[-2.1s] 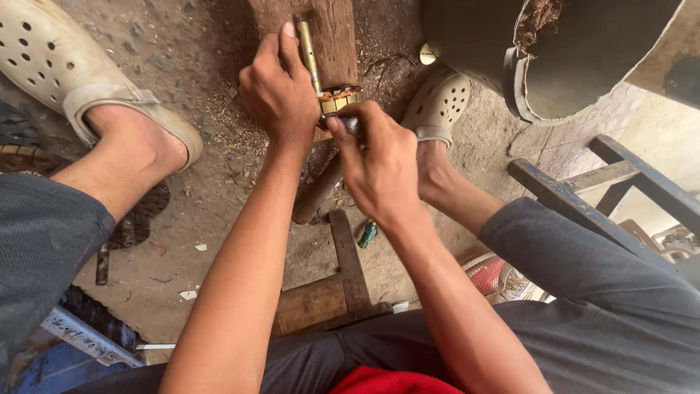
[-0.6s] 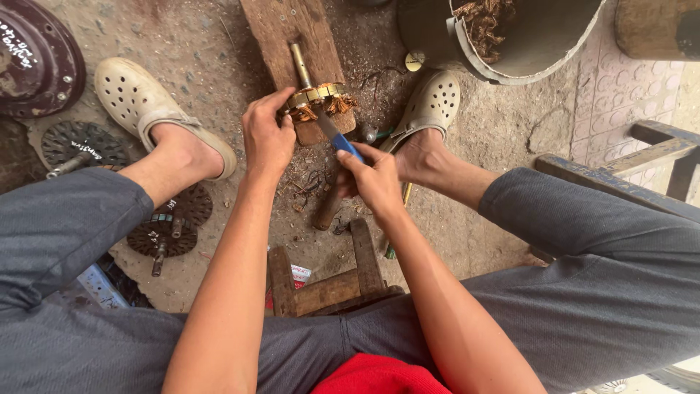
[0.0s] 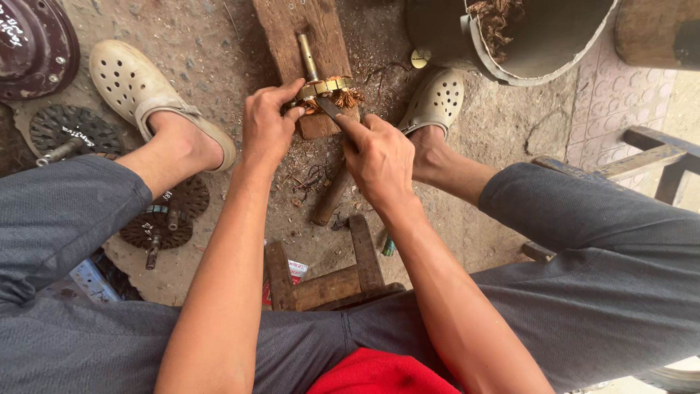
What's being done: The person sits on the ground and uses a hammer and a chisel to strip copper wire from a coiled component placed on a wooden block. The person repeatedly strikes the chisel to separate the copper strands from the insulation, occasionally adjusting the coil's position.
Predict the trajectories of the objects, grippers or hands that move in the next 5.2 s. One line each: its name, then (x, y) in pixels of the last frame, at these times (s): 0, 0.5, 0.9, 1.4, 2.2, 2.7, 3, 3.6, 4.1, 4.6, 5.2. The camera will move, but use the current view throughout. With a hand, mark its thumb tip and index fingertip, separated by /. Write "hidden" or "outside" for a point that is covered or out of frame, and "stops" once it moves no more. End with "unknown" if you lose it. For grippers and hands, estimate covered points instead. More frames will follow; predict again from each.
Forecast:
copper-wound motor stator with shaft: (323, 89) (319, 90) (324, 94) (327, 100) (335, 97) (335, 99) (336, 101) (341, 85) (335, 100) (337, 101) (344, 97)
blue-handled chisel: (337, 118) (322, 111) (320, 112) (322, 119) (326, 130) (322, 122) (329, 114) (335, 114) (340, 114) (341, 111) (343, 108)
wooden-handled ball-peen hammer: (337, 188) (337, 188) (337, 188) (337, 188) (350, 185) (383, 153) (427, 159) (367, 169) (416, 170) (370, 182) (434, 184)
left hand: (299, 113)/(298, 82) (299, 112)/(299, 82) (296, 107)/(303, 88) (316, 122)/(311, 118) (308, 119)/(325, 85) (310, 115)/(325, 87) (317, 122)/(325, 90) (317, 109)/(330, 90) (322, 115)/(324, 88) (321, 126)/(328, 97) (330, 128)/(335, 101)
right hand: (345, 143)/(339, 119) (349, 124)/(338, 104) (337, 133)/(330, 116) (321, 118)/(316, 106) (329, 199)/(362, 202) (365, 159)/(361, 169) (417, 234)/(420, 216) (390, 231)/(406, 206) (414, 229)/(418, 221) (391, 246)/(414, 231) (407, 249)/(412, 249)

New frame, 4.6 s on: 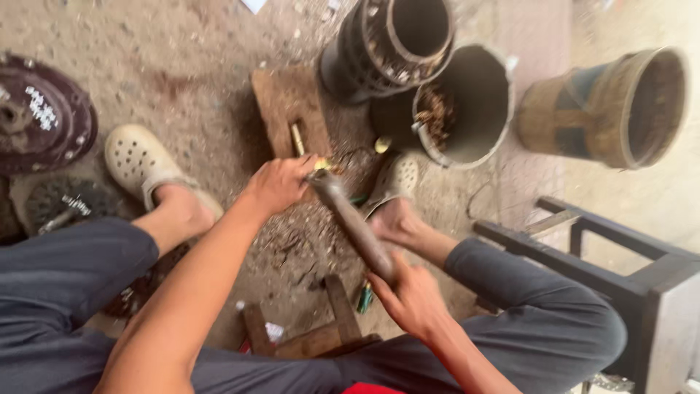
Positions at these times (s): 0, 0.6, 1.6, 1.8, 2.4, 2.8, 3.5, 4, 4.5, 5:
copper-wound motor stator with shaft: (322, 164) (327, 161) (315, 157) (326, 170) (325, 163) (307, 163) (319, 151) (318, 145) (316, 160) (317, 143)
blue-handled chisel: (323, 172) (325, 170) (321, 167) (319, 175) (316, 161) (297, 136) (297, 159) (302, 161) (310, 158) (318, 155)
wooden-handled ball-peen hammer: (355, 228) (410, 226) (363, 208) (384, 198) (433, 215) (438, 253) (445, 259) (439, 253) (357, 230) (390, 208)
left hand: (307, 183)/(315, 161) (313, 185)/(318, 164) (311, 183)/(311, 155) (317, 185)/(320, 166) (323, 169)/(318, 159) (319, 148)/(304, 143) (312, 155)/(309, 151) (312, 157)/(303, 142) (318, 163)/(303, 141) (315, 168)/(300, 148)
right hand: (373, 282)/(390, 270) (390, 280)/(393, 281) (375, 263)/(381, 244) (392, 260)/(399, 259) (435, 265)/(433, 269) (435, 298)/(430, 305) (439, 297)/(436, 305) (434, 304)/(434, 305) (365, 276)/(378, 251) (383, 264)/(398, 249)

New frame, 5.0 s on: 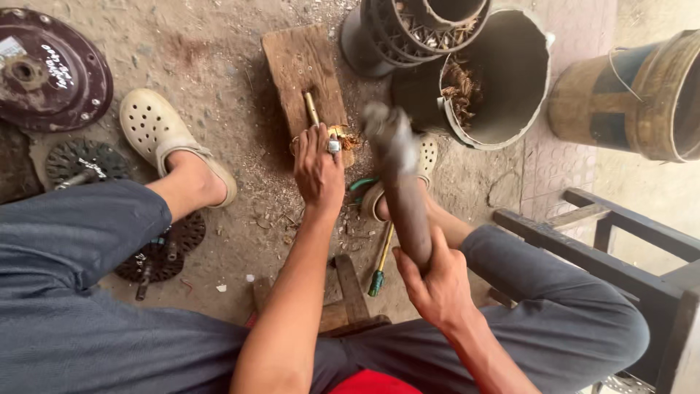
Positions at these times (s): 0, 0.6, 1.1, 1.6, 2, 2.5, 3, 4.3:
copper-wound motor stator with shaft: (334, 134) (315, 133) (329, 148) (334, 139) (320, 139) stops
blue-handled chisel: (334, 144) hidden hidden (325, 152) (239, 108) (287, 143) (324, 186) (357, 146)
wooden-handled ball-peen hammer: (402, 195) (364, 192) (364, 208) (427, 211) (429, 239) (364, 240) (324, 221) (324, 221)
left hand: (331, 158)/(316, 138) (336, 158)/(319, 135) (332, 155)/(318, 133) (327, 147)/(314, 137) (236, 87)/(258, 93) (306, 141)/(300, 137) (335, 184)/(330, 174) (321, 151)/(292, 136)
right hand: (394, 251)/(410, 238) (385, 254)/(396, 225) (380, 255)/(391, 240) (422, 266)/(426, 265) (427, 265)/(423, 277) (376, 281)/(378, 263) (351, 215)/(358, 183) (354, 147)/(354, 139)

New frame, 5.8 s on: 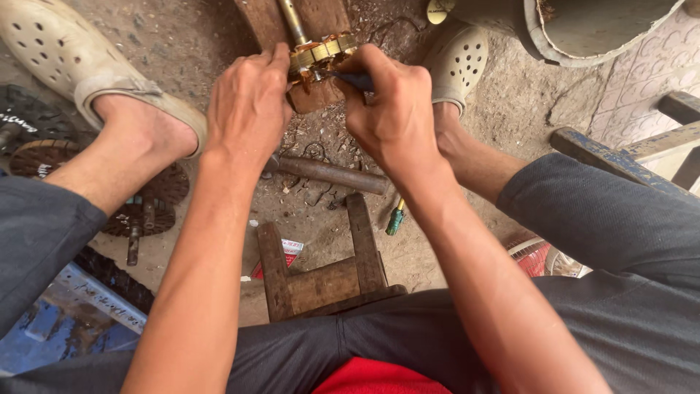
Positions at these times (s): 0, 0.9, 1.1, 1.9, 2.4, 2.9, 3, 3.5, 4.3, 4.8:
copper-wound motor stator with shaft: (320, 54) (310, 51) (303, 60) (335, 51) (331, 57) (338, 54) (338, 43) (329, 63) (322, 63) (335, 54)
blue-handled chisel: (353, 79) (336, 97) (323, 99) (334, 95) (329, 99) (337, 92) (343, 83) (330, 101) (310, 102) (325, 93)
wooden-handled ball-peen hammer: (323, 172) (323, 172) (323, 172) (323, 172) (330, 175) (460, 256) (430, 247) (437, 236) (404, 201) (425, 234)
left hand: (259, 84)/(276, 44) (290, 102)/(284, 42) (304, 107)/(293, 43) (346, 72)/(320, 9) (342, 78)/(328, 22) (351, 93)/(327, 18) (348, 88)/(324, 10) (347, 96)/(321, 17) (332, 86)/(305, 31) (340, 100)/(313, 48)
right hand: (349, 81)/(348, 77) (334, 96)/(339, 90) (328, 104)/(340, 93) (365, 127)/(365, 121) (342, 200)/(365, 173) (447, 307)/(422, 275) (417, 303)/(406, 277) (432, 278)/(417, 262) (427, 269)/(429, 259) (422, 307)/(424, 250)

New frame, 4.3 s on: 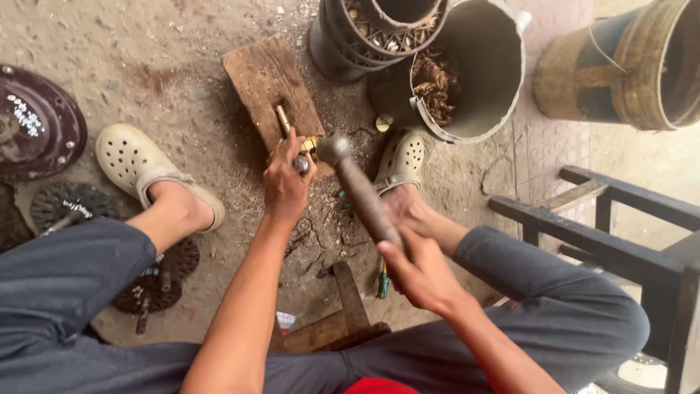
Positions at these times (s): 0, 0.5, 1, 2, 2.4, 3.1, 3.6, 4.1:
copper-wound motor stator with shaft: (306, 146) (315, 140) (321, 155) (314, 144) (308, 141) (308, 141) (313, 141) (314, 132)
blue-handled chisel: (300, 163) (310, 157) (312, 173) (264, 118) (239, 159) (330, 216) (338, 211) (381, 207)
wooden-handled ball-peen hammer: (366, 205) (374, 200) (373, 209) (364, 255) (299, 244) (319, 241) stops
left hand: (314, 153)/(296, 120) (320, 162)/(301, 129) (321, 161)/(305, 129) (281, 111)/(288, 109) (256, 156)/(257, 167) (289, 168)/(273, 131) (297, 160)/(293, 143) (298, 143)/(291, 128)
right hand: (390, 254)/(395, 257) (382, 250)/(382, 227) (390, 250)/(397, 229) (382, 286)/(397, 274) (335, 253)/(329, 238) (339, 220)/(344, 220) (345, 216)/(352, 212) (389, 216)/(389, 210)

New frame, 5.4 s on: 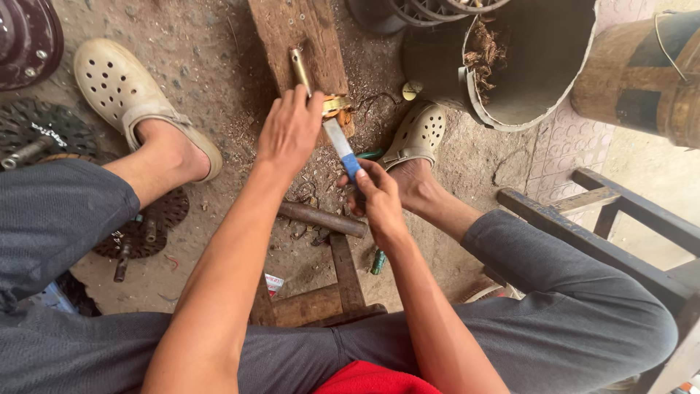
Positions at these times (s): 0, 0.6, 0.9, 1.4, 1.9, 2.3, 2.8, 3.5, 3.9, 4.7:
copper-wound motor stator with shaft: (330, 106) (325, 107) (328, 110) (323, 106) (333, 107) (351, 105) (366, 99) (340, 113) (336, 128) (342, 115)
blue-handled chisel: (347, 156) (361, 147) (352, 141) (350, 124) (347, 109) (346, 97) (333, 113) (326, 100) (328, 128) (331, 96)
wooden-handled ball-peen hammer: (317, 217) (317, 217) (317, 217) (317, 217) (317, 217) (317, 217) (304, 214) (471, 164) (470, 182) (436, 219)
left hand: (308, 111)/(310, 103) (311, 125)/(317, 93) (310, 123)/(315, 99) (297, 123)/(299, 98) (334, 121)/(333, 100) (330, 95)/(326, 98) (349, 109)/(354, 93) (337, 106)/(322, 102) (323, 132)/(327, 120) (338, 121)/(325, 108)
right hand: (359, 172)/(351, 163) (372, 173)/(371, 149) (361, 173)/(355, 150) (356, 139)/(347, 129) (367, 122)/(356, 104) (362, 134)/(375, 88) (320, 213)/(323, 199) (446, 226)/(428, 212) (455, 240)/(447, 222) (431, 261)/(423, 271)

